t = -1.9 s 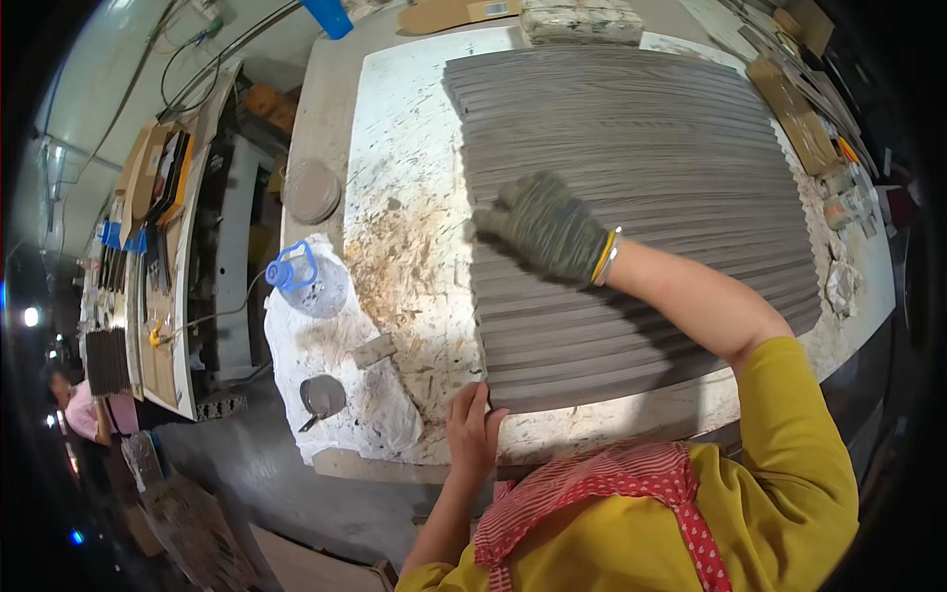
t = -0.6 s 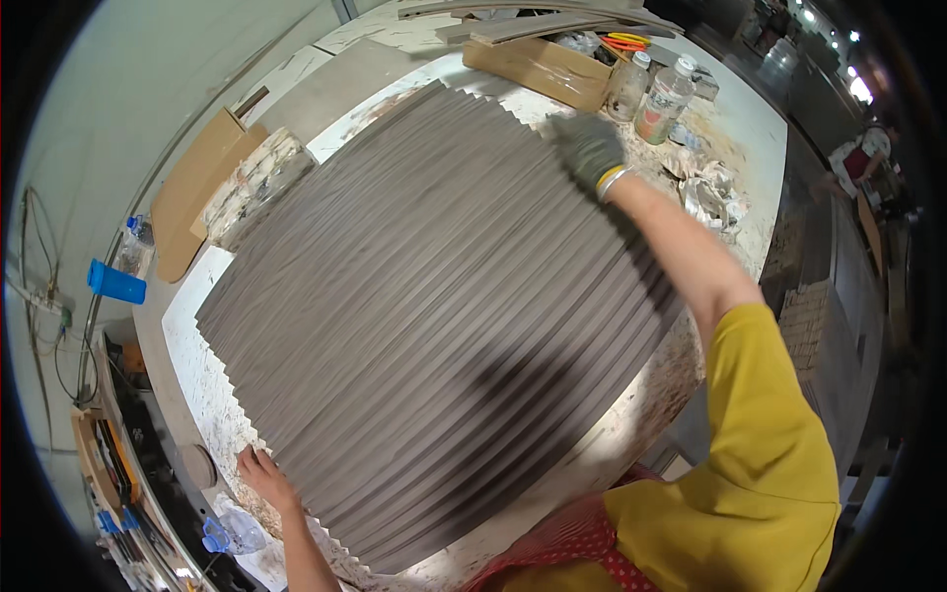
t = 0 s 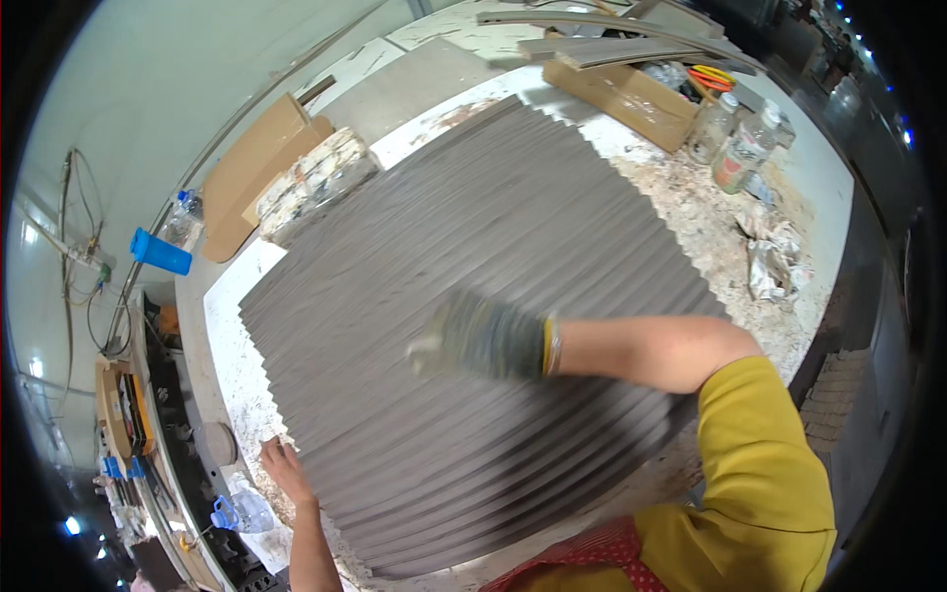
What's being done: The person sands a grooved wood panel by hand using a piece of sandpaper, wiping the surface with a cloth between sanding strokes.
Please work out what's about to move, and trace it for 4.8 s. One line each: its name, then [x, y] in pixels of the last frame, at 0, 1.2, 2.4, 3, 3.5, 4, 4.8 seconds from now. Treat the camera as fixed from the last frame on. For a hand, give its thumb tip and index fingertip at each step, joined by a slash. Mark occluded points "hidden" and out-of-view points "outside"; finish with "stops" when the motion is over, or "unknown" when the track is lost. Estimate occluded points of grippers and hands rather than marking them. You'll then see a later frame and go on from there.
small grey sandpaper block: [419, 357] [335, 246] [340, 269] hidden hidden [527, 90] [256, 353]
right hand: [452, 337]/[424, 333] [351, 241]/[348, 240] [358, 268]/[349, 264] [312, 336]/[307, 324] [358, 229]/[363, 220] [528, 105]/[523, 95] [271, 354]/[268, 351]

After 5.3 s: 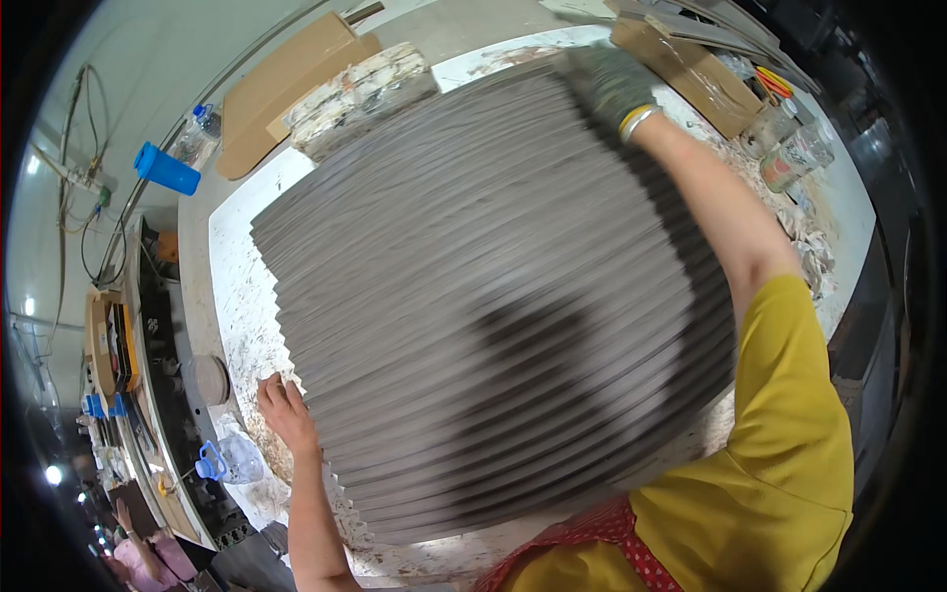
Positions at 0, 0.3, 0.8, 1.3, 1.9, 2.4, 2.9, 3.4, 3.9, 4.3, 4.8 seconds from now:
small grey sandpaper block: [559, 65] [617, 86] [710, 135] [756, 318] [572, 463] [740, 296] [591, 423] [441, 507] [413, 525] [399, 529] [403, 553]
left hand: [287, 385]/[276, 377] [279, 393]/[269, 383] [283, 381]/[272, 372] [274, 365]/[262, 356] [402, 516]/[341, 496] [399, 510]/[350, 496] [416, 506]/[360, 496] [432, 515]/[369, 496] [435, 517]/[377, 496] [436, 512]/[385, 494] [412, 518]/[371, 500]
right hand: [574, 73]/[564, 63] [588, 112]/[584, 111] [701, 140]/[704, 132] [744, 351]/[760, 312] [588, 474]/[579, 456] [750, 315]/[746, 301] [613, 443]/[611, 407] [475, 512]/[447, 509] [449, 533]/[411, 529] [437, 540]/[405, 534] [430, 564]/[409, 551]

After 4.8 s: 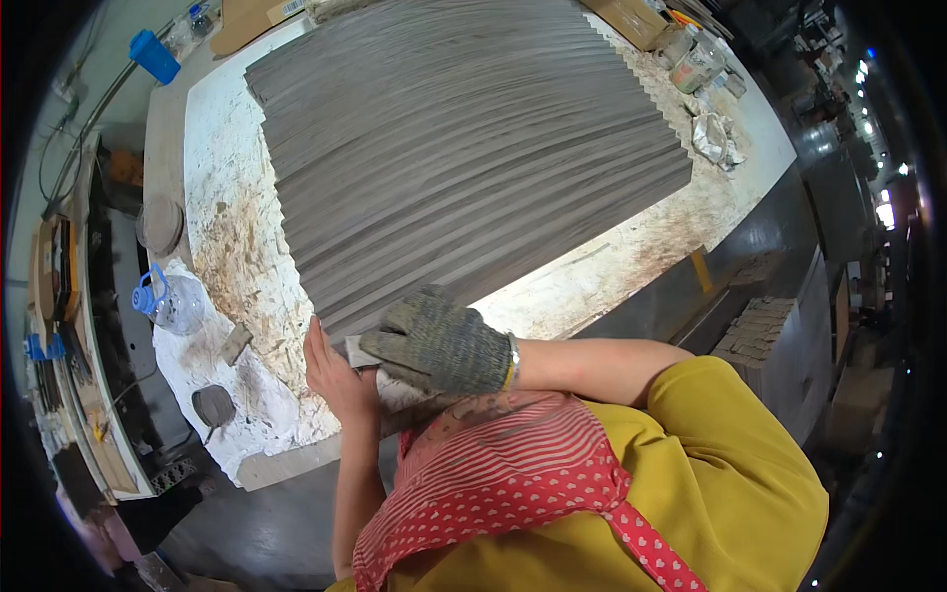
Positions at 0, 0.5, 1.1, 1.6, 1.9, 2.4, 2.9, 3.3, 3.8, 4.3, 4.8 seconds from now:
small grey sandpaper block: [361, 351] [542, 220] [562, 189] [482, 262] [541, 224] [470, 272] [394, 268] [401, 286] [358, 333] [438, 282] [354, 311]
left hand: [363, 355]/[320, 324] [378, 349]/[311, 327] [374, 349]/[311, 326] [380, 345]/[316, 325] [382, 344]/[317, 323] [386, 344]/[319, 320] [385, 338]/[318, 320] [385, 340]/[319, 319] [372, 348]/[317, 316] [388, 337]/[319, 317] [386, 338]/[321, 317]
right hand: [393, 368]/[368, 346] [554, 245]/[555, 212] [568, 206]/[569, 175] [500, 285]/[496, 261] [561, 249]/[560, 216] [491, 295]/[481, 267] [421, 295]/[407, 260] [428, 306]/[413, 282] [381, 342]/[370, 321] [466, 298]/[451, 273] [388, 328]/[368, 305]

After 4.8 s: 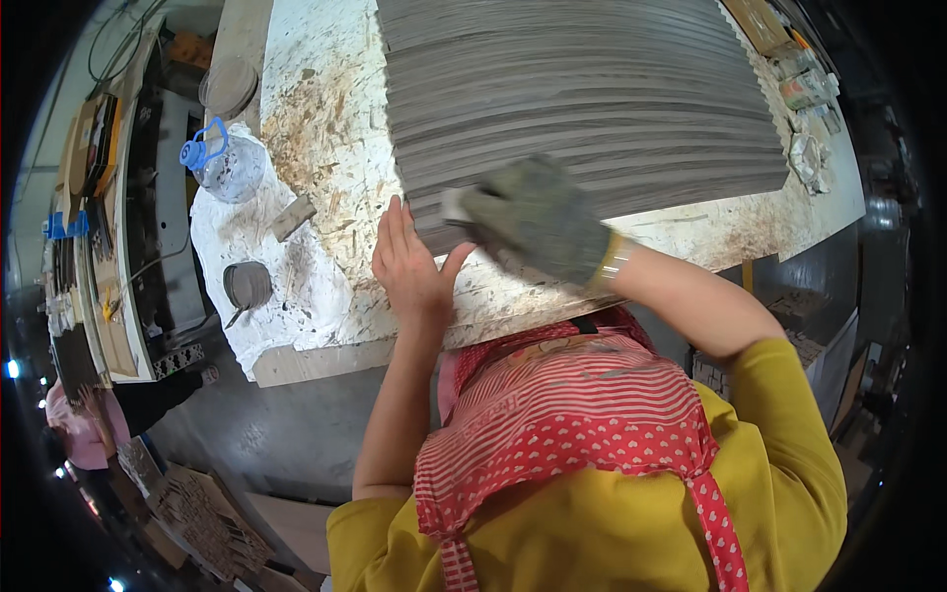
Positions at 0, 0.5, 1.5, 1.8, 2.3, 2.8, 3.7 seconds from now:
small grey sandpaper block: [454, 204] [407, 195] [434, 199] [390, 193] [557, 199] [705, 141] [677, 182]
left hand: [469, 246]/[402, 208] [470, 245]/[406, 208] [462, 246]/[403, 208] [449, 258]/[396, 215] [450, 252]/[389, 208] [429, 257]/[376, 217] [428, 257]/[373, 220]
right hand: [485, 232]/[472, 201] [457, 242]/[432, 198] [476, 232]/[454, 194] [431, 244]/[395, 194] [590, 240]/[551, 191] [706, 178]/[709, 145] [684, 217]/[681, 178]

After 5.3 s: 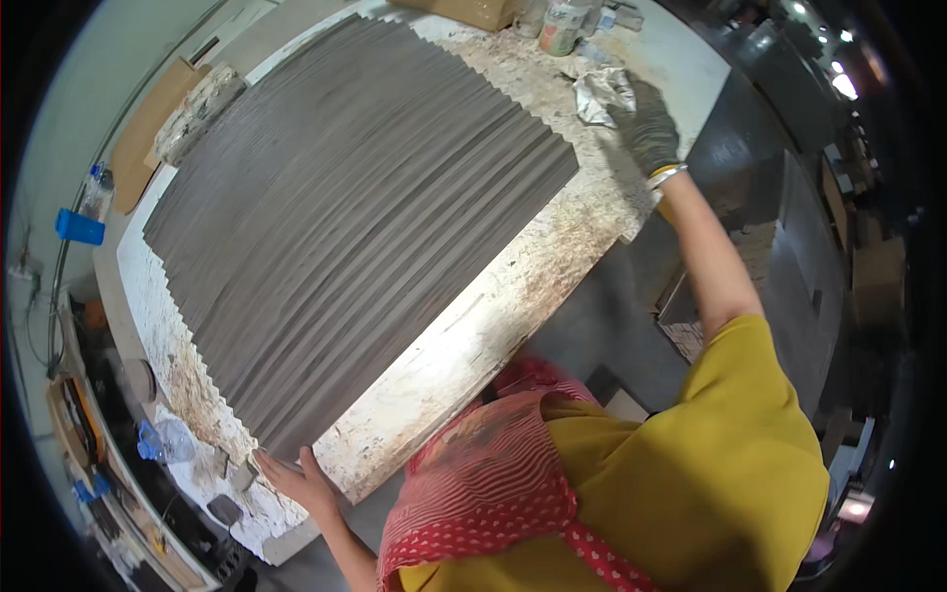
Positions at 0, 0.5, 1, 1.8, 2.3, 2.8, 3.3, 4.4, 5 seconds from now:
crumpled stained white cloth: [604, 98] [596, 101] [575, 165] [526, 157] [538, 146] [537, 137] [558, 158] [537, 127] [587, 210]
left hand: [302, 455]/[260, 452] [436, 363]/[426, 344] [433, 354]/[435, 337] [423, 359]/[423, 338] [421, 360]/[422, 342] [420, 357]/[421, 342] [424, 358]/[423, 340] [466, 267]/[443, 198] [494, 265]/[468, 198]
right hand: [585, 113]/[597, 80] [616, 101]/[622, 92] [574, 152]/[574, 116] [510, 179]/[494, 157] [529, 155]/[514, 147] [525, 144]/[520, 120] [568, 126]/[549, 108] [514, 155]/[507, 147] [577, 161]/[569, 147]

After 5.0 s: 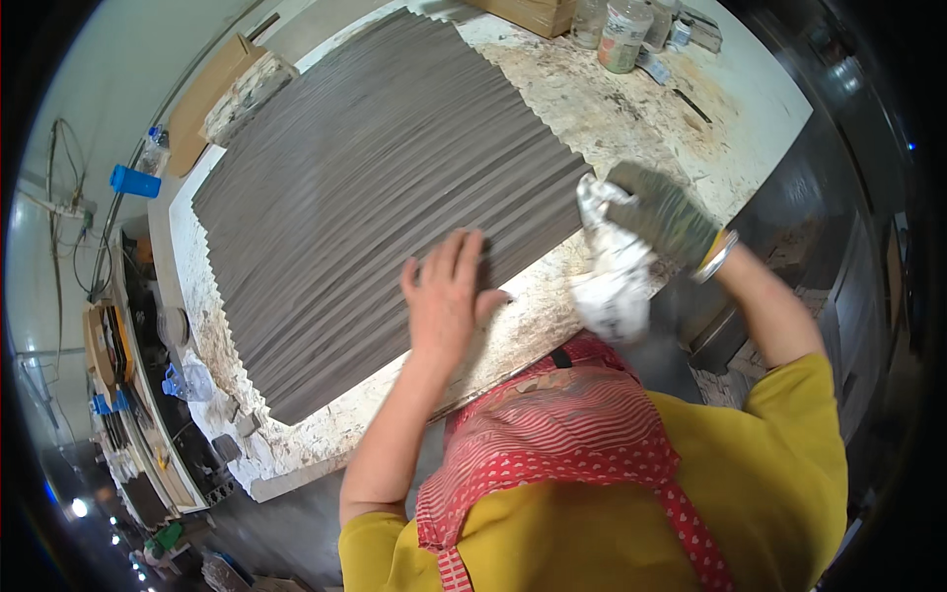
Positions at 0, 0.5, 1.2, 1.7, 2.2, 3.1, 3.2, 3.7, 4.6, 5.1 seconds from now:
crumpled stained white cloth: [611, 263] [510, 259] [441, 309] [523, 244] [498, 268] [310, 404] [314, 400] [326, 372] [274, 394] [276, 394]
left hand: [499, 300]/[479, 232] [535, 265]/[540, 226] [443, 313]/[454, 281] [541, 225]/[546, 209] [513, 261]/[512, 234] [314, 395]/[295, 382] [320, 392]/[302, 379] [339, 378]/[318, 361] [264, 383]/[254, 373] [265, 391]/[254, 381]
right hand: [608, 212]/[607, 190] [559, 164]/[558, 136] [561, 168]/[561, 139] [578, 156]/[578, 133] [578, 157]/[578, 134] [609, 142]/[604, 125] [606, 139]/[602, 122] [595, 134]/[599, 109] [574, 150]/[576, 128] [572, 155]/[571, 135]

